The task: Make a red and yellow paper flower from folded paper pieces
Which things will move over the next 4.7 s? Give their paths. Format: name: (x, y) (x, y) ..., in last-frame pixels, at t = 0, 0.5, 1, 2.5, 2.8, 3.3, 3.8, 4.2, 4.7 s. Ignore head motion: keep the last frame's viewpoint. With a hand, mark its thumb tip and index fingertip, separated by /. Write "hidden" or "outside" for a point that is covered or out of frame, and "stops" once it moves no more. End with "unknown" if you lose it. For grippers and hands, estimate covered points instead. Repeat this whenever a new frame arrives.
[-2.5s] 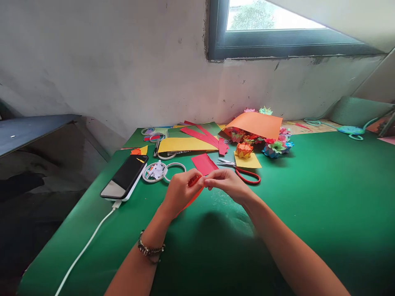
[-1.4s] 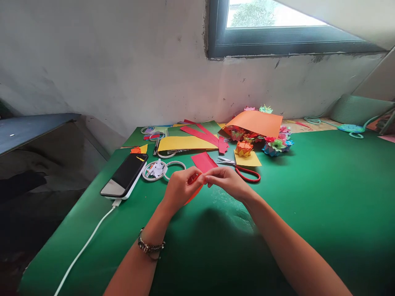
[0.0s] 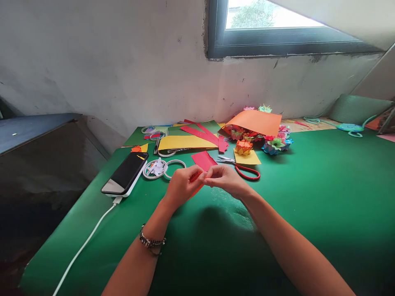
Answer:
orange paper strip: (196, 191) (197, 184) (196, 179) (190, 195) (192, 195) (193, 206) (188, 205) (189, 203) (188, 200)
left hand: (205, 174)/(203, 182) (203, 170)/(201, 181) (203, 172)/(200, 181) (202, 169)/(203, 176) (199, 167)/(200, 177) (210, 173)/(204, 179) stops
right hand: (200, 182)/(209, 184) (202, 173)/(203, 181) (201, 177)/(204, 181) (201, 173)/(204, 183) (202, 174)/(207, 179) stops

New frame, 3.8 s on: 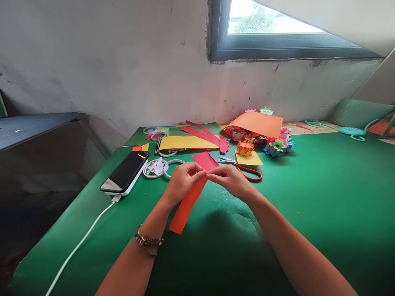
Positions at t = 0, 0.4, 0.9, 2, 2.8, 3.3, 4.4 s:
orange paper strip: (188, 204) (190, 202) (188, 198) (192, 196) (191, 194) (188, 200) (213, 201)
left hand: (209, 171)/(205, 177) (210, 171)/(204, 176) (209, 170)/(205, 176) (208, 171)/(210, 174) (205, 166)/(209, 169) (211, 170)/(205, 175) (210, 169)/(207, 174)
right hand: (204, 175)/(207, 185) (203, 174)/(208, 181) (203, 174)/(205, 183) (203, 174)/(208, 180) (204, 174)/(206, 177) (202, 177)/(208, 179) (206, 169)/(210, 176)

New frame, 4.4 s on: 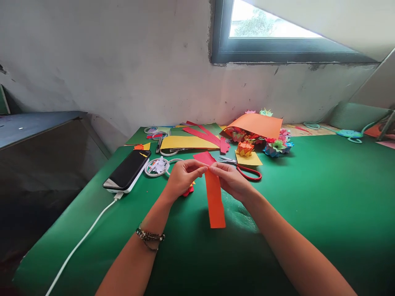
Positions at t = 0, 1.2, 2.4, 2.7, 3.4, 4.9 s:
orange paper strip: (215, 198) (233, 198) (228, 199) stops
thin white tape roll: (175, 167) (175, 167) (178, 164) (167, 145) (207, 184) (201, 198)
left hand: (211, 168)/(209, 172) (211, 180)/(209, 184) (171, 172)/(175, 176) (177, 156)/(177, 158) (219, 216)/(219, 223) (218, 213)/(220, 212)
right hand: (208, 167)/(211, 175) (215, 177)/(218, 180) (213, 178)/(210, 179) (216, 170)/(213, 172) (219, 210)/(216, 180) (225, 208)/(230, 181)

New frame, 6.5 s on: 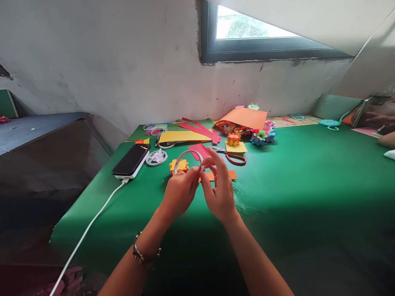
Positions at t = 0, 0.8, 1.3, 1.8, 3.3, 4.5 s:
thin white tape roll: (189, 166) (187, 162) (184, 162) (188, 161) (165, 151) (170, 155)
small white tape piece: hidden hidden hidden hidden (252, 184) (199, 156)
left hand: (198, 174)/(202, 171) (195, 173)/(203, 168) (189, 175)/(197, 159) (195, 170)/(198, 175) (167, 147)/(163, 163) (199, 155)/(196, 161)
right hand: (204, 172)/(205, 148) (205, 167)/(194, 163) (197, 178)/(200, 183) (199, 170)/(194, 170) (234, 182)/(234, 187) (201, 157)/(195, 156)

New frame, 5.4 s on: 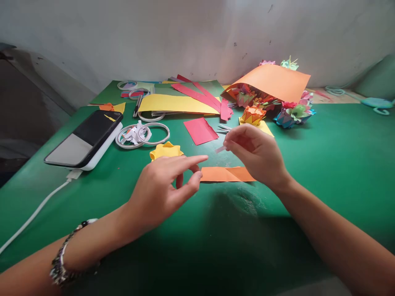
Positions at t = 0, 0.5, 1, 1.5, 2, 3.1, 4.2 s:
orange paper strip: (227, 174) (227, 174) (227, 174) (227, 174) (227, 174) (225, 175) (219, 171)
small white tape piece: (220, 149) (206, 173) (203, 175) (203, 176) (203, 176) (203, 177) (204, 168)
left hand: (200, 172)/(209, 164) (194, 190)/(202, 186) (193, 188)/(201, 184) (192, 188)/(202, 181) (191, 189)/(203, 180) (198, 191)/(199, 184) (199, 173)/(197, 184)
right hand: (224, 145)/(226, 144) (208, 167)/(202, 165) (207, 169)/(199, 168) (204, 171)/(198, 169) (202, 170)/(198, 167) (207, 178)/(193, 172) (207, 166)/(207, 165)

